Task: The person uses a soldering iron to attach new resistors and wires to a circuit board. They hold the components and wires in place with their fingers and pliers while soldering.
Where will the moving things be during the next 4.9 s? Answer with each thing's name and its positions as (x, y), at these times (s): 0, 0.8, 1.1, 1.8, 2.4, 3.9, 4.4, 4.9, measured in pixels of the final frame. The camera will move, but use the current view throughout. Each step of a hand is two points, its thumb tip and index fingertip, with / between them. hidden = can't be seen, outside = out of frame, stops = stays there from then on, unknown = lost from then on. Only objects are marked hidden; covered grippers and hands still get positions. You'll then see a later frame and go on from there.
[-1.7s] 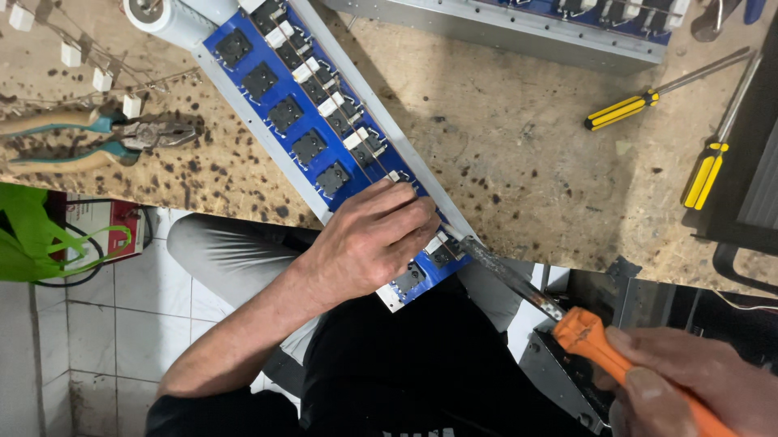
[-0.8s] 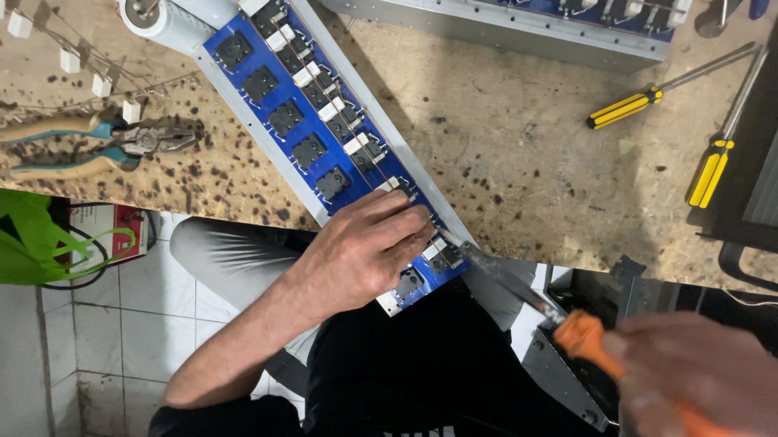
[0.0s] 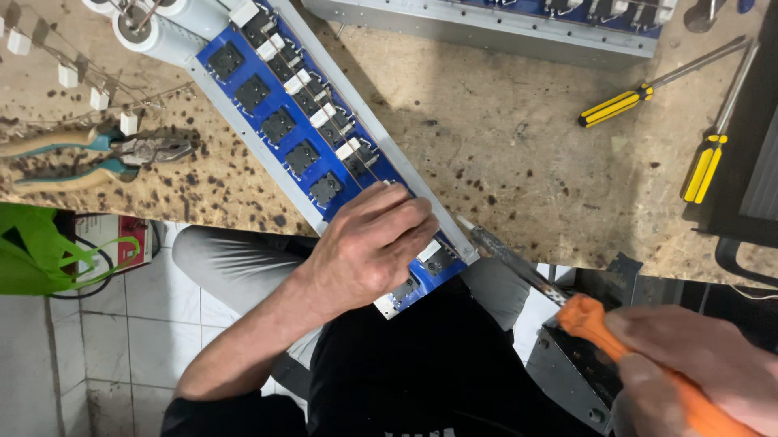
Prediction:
orange-handled soldering iron: (582, 316) (565, 291) (557, 291) (559, 282) (559, 281) (537, 314) (506, 323) (489, 330)
left hand: (432, 213)/(425, 227) (417, 230)/(409, 235) (415, 235)/(403, 243) (412, 227)/(400, 244) (409, 234)/(396, 242) (387, 226)/(398, 228) (394, 228)/(400, 235) (396, 224)/(397, 235)
right hand: (640, 360)/(623, 322) (623, 311)/(596, 287) (616, 309)/(594, 289) (622, 299)/(589, 277) (627, 291)/(593, 277) (571, 342)/(561, 322) (515, 372)/(518, 343) (507, 365)/(491, 355)

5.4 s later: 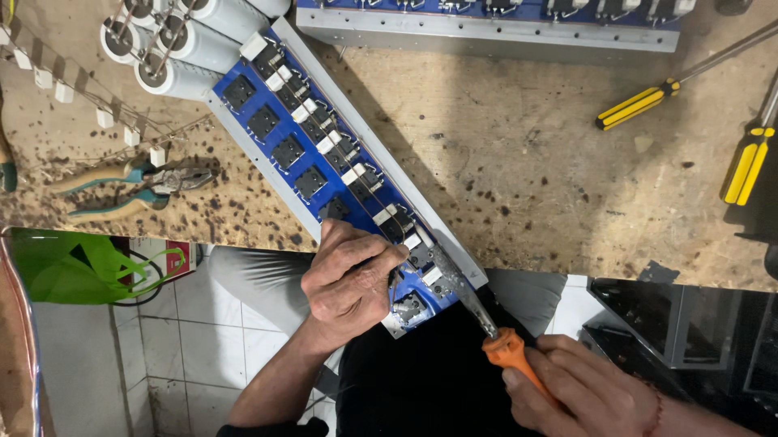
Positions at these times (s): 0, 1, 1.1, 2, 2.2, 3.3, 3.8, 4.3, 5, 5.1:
orange-handled soldering iron: (504, 348) (506, 302) (504, 299) (508, 293) (507, 286) (537, 246) (540, 205) (526, 251) (514, 261) (560, 225)
bent copper wire with solder blobs: (372, 267) (327, 249) (323, 244) (321, 238) (320, 237) (317, 259) (305, 242) (314, 247) (300, 234) (295, 240)
left hand: (396, 254)/(397, 257) (341, 244)/(346, 232) (339, 240)/(346, 228) (334, 232)/(339, 226) (334, 232)/(338, 224) (330, 250)/(341, 243) (329, 233)/(325, 229) (334, 238)/(330, 234) (319, 224)/(320, 231) (315, 226)/(313, 232)
right hand: (510, 398)/(509, 371) (529, 349)/(527, 317) (528, 345)/(526, 313) (531, 332)/(526, 305) (531, 328)/(525, 300) (565, 264)/(561, 251) (589, 207)/(565, 200) (557, 286)/(551, 260) (539, 291)/(518, 270) (559, 275)/(558, 245)

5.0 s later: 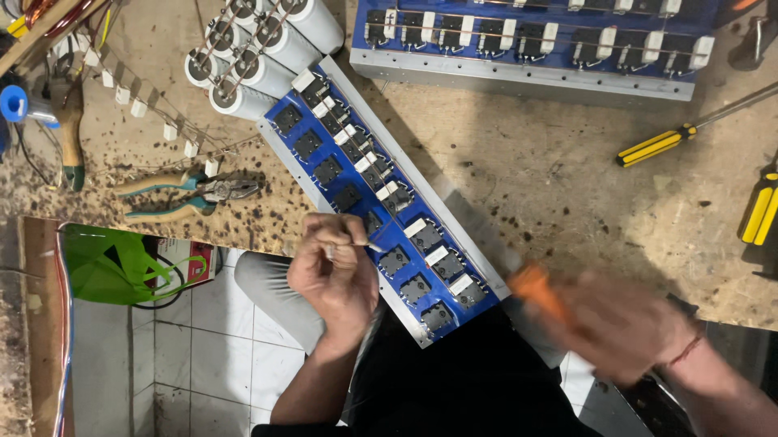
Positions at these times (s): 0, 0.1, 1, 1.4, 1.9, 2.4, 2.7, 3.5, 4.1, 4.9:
orange-handled soldering iron: (530, 284) (575, 253) (519, 248) (520, 249) (514, 265) (530, 275) (498, 274) (489, 272) (491, 275) (471, 296)
bent copper wire with solder blobs: (337, 244) (332, 249) (305, 239) (312, 233) (317, 234) (316, 234) (312, 228) (325, 220) (334, 218) (333, 218)
left hand: (354, 236)/(355, 243) (350, 238)/(349, 243) (325, 236)/(326, 232) (330, 223)/(309, 196) (374, 200)/(337, 161) (369, 198)/(355, 157) (370, 197)/(347, 160) (369, 192)/(332, 162) (362, 198)/(342, 176) (361, 182)/(373, 186)
right hand: (554, 314)/(534, 293) (574, 300)/(574, 272) (559, 272)/(553, 248) (560, 276)/(556, 251) (550, 295)/(545, 273) (556, 277)/(566, 320) (522, 305)/(521, 278) (512, 303)/(510, 276) (512, 308)/(513, 278) (476, 347)/(481, 317)

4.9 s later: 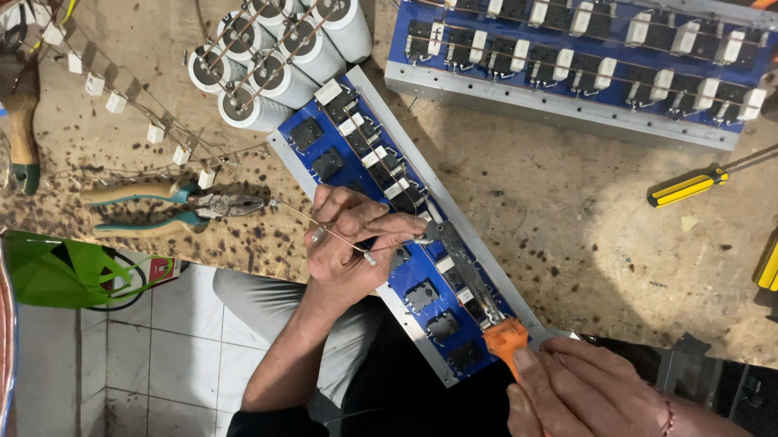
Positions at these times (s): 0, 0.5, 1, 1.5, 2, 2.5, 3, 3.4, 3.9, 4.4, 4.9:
orange-handled soldering iron: (507, 339) (544, 315) (539, 279) (541, 260) (550, 257) (545, 263) (542, 271) (560, 262) (543, 256) (539, 272) (597, 261)
bent copper wire with solder blobs: (362, 251) (339, 217) (334, 207) (329, 207) (327, 200) (323, 209) (323, 209) (323, 209) (322, 207) (322, 208) (331, 207)
left hand: (394, 212)/(410, 219) (392, 211)/(352, 187) (386, 222)/(359, 209) (357, 216)/(328, 214) (348, 206)/(330, 205) (340, 213)/(315, 209) (339, 216)/(316, 209) (340, 214)/(317, 208) (340, 216)/(317, 207) (344, 217)/(315, 209) (345, 238)/(305, 226)
right hand: (514, 394)/(520, 363) (599, 360)/(575, 324) (581, 312)/(570, 285) (579, 301)/(577, 261) (597, 285)/(586, 249) (584, 289)/(580, 250) (577, 300)/(570, 264) (587, 300)/(587, 259) (578, 290)/(571, 258) (569, 298)/(565, 267) (624, 310)/(630, 256)

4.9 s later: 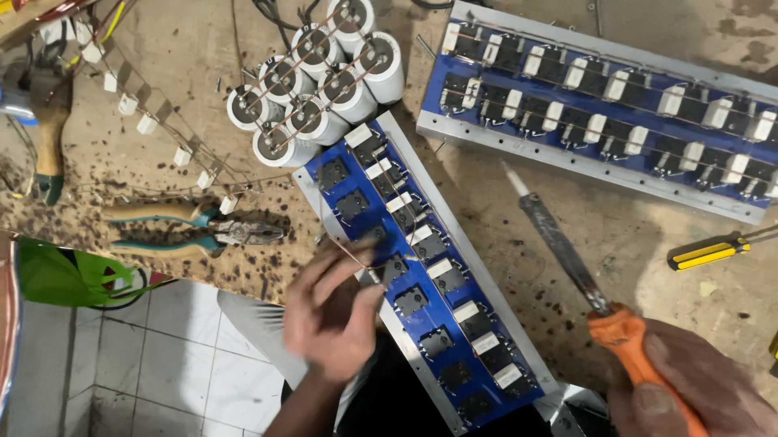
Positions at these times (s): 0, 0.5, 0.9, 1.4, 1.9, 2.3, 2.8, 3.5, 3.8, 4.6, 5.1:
orange-handled soldering iron: (617, 329) (663, 342) (674, 342) (582, 340) (562, 325) (571, 319) (573, 321) (562, 326) (547, 334) (553, 329) (543, 334)
bent copper wire with solder blobs: (346, 251) (346, 251) (346, 251) (346, 251) (362, 259) (359, 257) (360, 255) (354, 249) (361, 259) (356, 251) (354, 250)
left hand: (364, 282)/(326, 270) (403, 225)/(422, 215) (406, 232)/(435, 215) (245, 262)/(237, 263) (413, 269)/(403, 253) (407, 257)/(405, 254) (404, 255)/(399, 249) (399, 255)/(396, 248) (406, 263)/(399, 254) (399, 254)/(396, 250) (398, 254)/(397, 252)
right hand: (644, 386)/(652, 328) (699, 372)/(672, 401) (707, 389)/(722, 352) (631, 388)/(623, 347) (609, 362)/(597, 321) (628, 359)/(601, 323) (627, 354)/(608, 317) (602, 365)/(593, 331) (567, 375)/(568, 345) (571, 371)/(573, 335) (549, 373)/(543, 360)

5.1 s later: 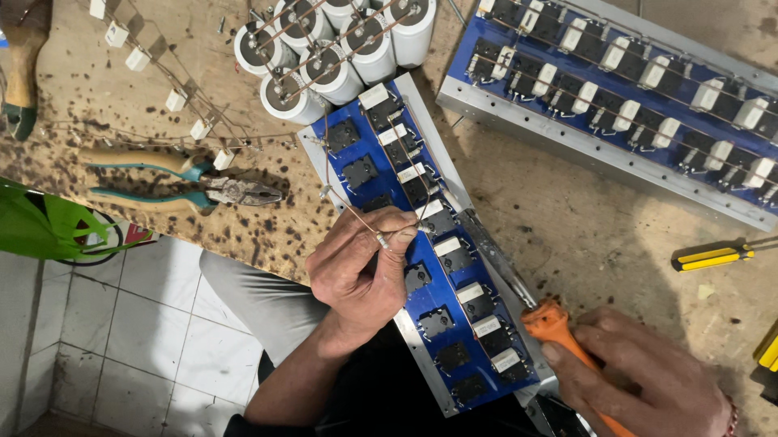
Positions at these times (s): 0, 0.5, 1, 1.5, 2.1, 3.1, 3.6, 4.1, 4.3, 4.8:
orange-handled soldering iron: (547, 323) (547, 322) (575, 304) (595, 283) (593, 278) (567, 310) (548, 330) (576, 314) (587, 292) (576, 242)
bent copper wire with solder blobs: (361, 220) (361, 219) (359, 220) (361, 221) (362, 221) (361, 231) (362, 227) (352, 216) (339, 216) (332, 217)
left hand: (410, 227)/(409, 225) (407, 226)/(407, 224) (407, 226)/(405, 226) (414, 226)/(407, 223) (412, 227)/(407, 223) (412, 234)/(410, 228) (408, 232)/(407, 227) (401, 222)/(400, 213) (385, 219)/(390, 214) (382, 227)/(383, 222)
right hand: (549, 361)/(546, 349) (547, 361)/(548, 340) (618, 346)/(613, 312) (647, 314)/(622, 283) (648, 315)/(621, 279) (612, 357)/(604, 321) (560, 384)/(568, 342) (612, 354)/(605, 326) (638, 335)/(623, 297) (631, 270)/(613, 237)

